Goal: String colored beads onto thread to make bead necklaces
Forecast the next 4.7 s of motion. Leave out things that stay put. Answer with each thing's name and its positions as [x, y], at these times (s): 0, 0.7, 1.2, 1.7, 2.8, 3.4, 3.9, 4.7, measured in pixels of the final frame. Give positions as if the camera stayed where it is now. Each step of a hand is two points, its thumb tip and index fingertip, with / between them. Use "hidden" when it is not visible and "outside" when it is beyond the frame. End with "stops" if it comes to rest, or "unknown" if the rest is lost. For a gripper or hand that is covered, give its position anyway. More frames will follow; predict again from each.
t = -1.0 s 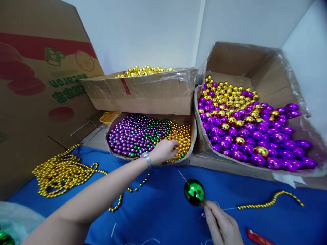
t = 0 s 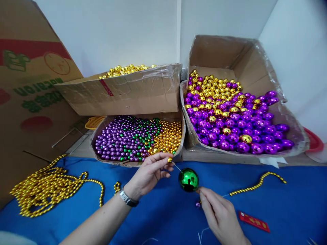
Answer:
long beading needle: [186, 177] [193, 171] [198, 166] [195, 169] [186, 183] [187, 187] [186, 188] [222, 167]
large green bead: [189, 180] [190, 182] [200, 194] [206, 199] [196, 203] [196, 203] [196, 203] [245, 207]
small gold bead: [170, 161] [191, 181] hidden hidden hidden hidden hidden hidden
large purple bead: hidden hidden hidden [179, 144] [172, 171] [172, 177] [173, 179] outside
left hand: [169, 159]/[173, 156] [186, 172]/[188, 173] [206, 124]/[211, 123] [183, 147]/[182, 136] [174, 177]/[173, 163] [172, 185]/[175, 165] [171, 186]/[174, 168] outside
right hand: [205, 198]/[197, 193] [201, 186]/[194, 174] [207, 184]/[197, 182] [211, 192]/[202, 187] [200, 197]/[193, 191] [198, 198]/[193, 190] [199, 198]/[193, 190] [242, 186]/[234, 185]

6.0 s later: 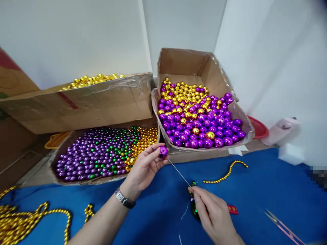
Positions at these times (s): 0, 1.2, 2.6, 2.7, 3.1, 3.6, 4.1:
long beading needle: [179, 173] [170, 189] [167, 193] [167, 193] [167, 193] [166, 183] [168, 182]
large green bead: [195, 210] [181, 211] hidden hidden hidden [180, 212] [181, 214]
large purple bead: [162, 152] [153, 176] [149, 182] [149, 182] [149, 183] [172, 189] [174, 189]
left hand: [161, 150]/[164, 144] [157, 182]/[154, 168] [150, 185]/[149, 173] [150, 185]/[149, 173] [151, 187]/[150, 175] [142, 156]/[145, 154] [129, 152]/[131, 153]
right hand: [198, 199]/[190, 191] [185, 205]/[176, 197] [181, 208]/[173, 202] [181, 208]/[173, 202] [181, 208]/[173, 202] [183, 204]/[177, 199] [185, 204]/[180, 198]

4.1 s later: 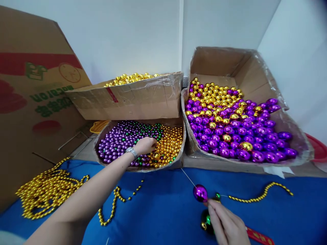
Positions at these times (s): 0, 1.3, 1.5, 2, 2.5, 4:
long beading needle: [193, 184] [191, 183] [191, 182] [189, 180] [191, 180] [222, 174]
large green bead: [207, 222] [206, 218] [206, 217] hidden hidden [231, 222]
small gold bead: [203, 226] [203, 222] [202, 221] [205, 220] [208, 221] [230, 231]
large purple bead: [200, 193] [198, 192] [198, 192] [195, 188] [198, 189] [228, 185]
small green bead: hidden hidden hidden [177, 161] [182, 161] [223, 174]
left hand: [155, 146]/[156, 146] [158, 148]/[157, 149] [161, 144]/[161, 144] [175, 161]/[175, 157] [182, 161]/[180, 157] [252, 147]/[249, 136]
right hand: [212, 213]/[206, 204] [209, 210]/[202, 204] [210, 211]/[203, 203] [208, 206]/[200, 199] [214, 208]/[205, 201] [240, 204]/[228, 203]

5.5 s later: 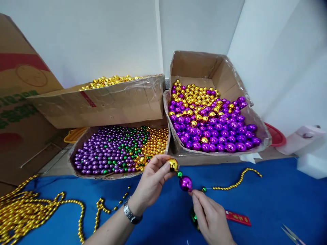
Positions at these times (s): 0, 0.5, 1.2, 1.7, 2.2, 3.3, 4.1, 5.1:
long beading needle: [182, 178] [178, 187] [178, 182] [175, 184] [168, 186] [165, 185] hidden hidden
large green bead: [194, 216] [189, 217] hidden hidden hidden hidden [183, 208] [184, 187]
small gold bead: hidden [187, 226] [178, 203] [179, 208] hidden hidden [164, 187] [164, 187]
large purple bead: [185, 183] [183, 192] [185, 195] [183, 197] [177, 198] [175, 195] [169, 203] [183, 177]
small green bead: [180, 174] [178, 186] [183, 186] [179, 188] [173, 189] [170, 188] hidden hidden
large gold bead: [173, 165] [166, 179] [174, 177] [170, 179] [162, 181] [159, 181] [160, 196] [178, 171]
small purple bead: hidden hidden hidden hidden hidden [152, 168] [160, 198] [160, 198]
gold bead strand with thread: [239, 182] [239, 182] [239, 182] [239, 182] [239, 182] [239, 182] [239, 182] [218, 183]
left hand: [169, 163]/[169, 157] [165, 181]/[165, 170] [137, 158]/[140, 157] [134, 159]/[139, 160] [134, 163]/[138, 164] [146, 169]/[148, 165] [149, 181]/[150, 182] [179, 169]/[180, 168]
right hand: [197, 202]/[191, 195] [190, 201]/[186, 197] [192, 201]/[189, 185] [192, 203]/[187, 187] [187, 203]/[182, 188] [186, 203]/[180, 187] [185, 200]/[175, 187] [166, 158]/[164, 162]

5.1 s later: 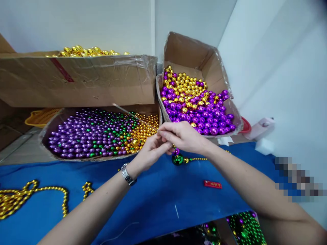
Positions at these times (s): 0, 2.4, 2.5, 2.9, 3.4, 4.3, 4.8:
long beading needle: hidden [137, 180] [131, 193] [125, 203] [130, 203] [142, 181] [148, 179]
large green bead: [178, 159] [170, 158] stops
large purple bead: [177, 152] [156, 161] stops
large gold bead: [174, 146] [148, 170] stops
large green bead: hidden hidden hidden [76, 198] [94, 201] [148, 187] [152, 184]
gold bead strand with thread: [202, 159] [213, 159] stops
right hand: [163, 135]/[160, 139] [151, 198]/[146, 200] [147, 206]/[141, 206] [149, 214]/[141, 213] [147, 212]/[140, 211] [159, 198]/[153, 198] unknown

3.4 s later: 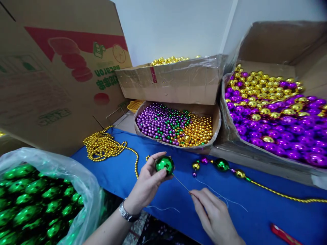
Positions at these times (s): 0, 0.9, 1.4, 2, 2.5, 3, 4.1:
long beading needle: [181, 184] [193, 171] [199, 172] [206, 173] [207, 163] [208, 167] hidden
large green bead: [164, 166] [197, 179] [202, 179] [207, 179] [210, 172] [209, 173] [209, 183]
small gold bead: hidden hidden hidden hidden [198, 140] [198, 142] [211, 178]
left hand: [167, 168]/[165, 153] [182, 137]/[185, 135] [190, 135]/[189, 136] [203, 135]/[201, 134] [197, 140]/[198, 139] [197, 140]/[200, 140] [213, 170]/[214, 174]
right hand: [195, 200]/[188, 196] [209, 195]/[202, 192] unknown

